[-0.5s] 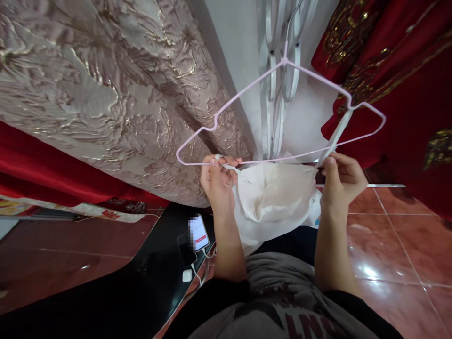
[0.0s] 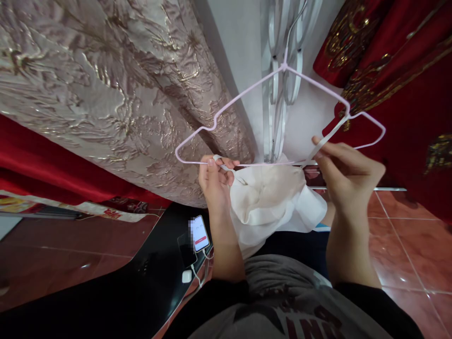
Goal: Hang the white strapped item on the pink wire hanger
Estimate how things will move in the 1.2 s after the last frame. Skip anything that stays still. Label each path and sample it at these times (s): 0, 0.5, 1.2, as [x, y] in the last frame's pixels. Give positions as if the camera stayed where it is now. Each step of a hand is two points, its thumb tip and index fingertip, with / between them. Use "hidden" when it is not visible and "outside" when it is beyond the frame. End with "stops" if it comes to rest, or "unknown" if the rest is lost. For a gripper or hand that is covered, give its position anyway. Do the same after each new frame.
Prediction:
white strapped garment: [272, 200] [292, 199] [261, 202]
pink wire hanger: [281, 117] [287, 116] [293, 116]
left hand: [210, 152]/[216, 166] [215, 154]/[222, 165] [190, 169]/[190, 174]
right hand: [314, 153]/[313, 143] [391, 135]/[404, 127] [304, 162]/[305, 150]

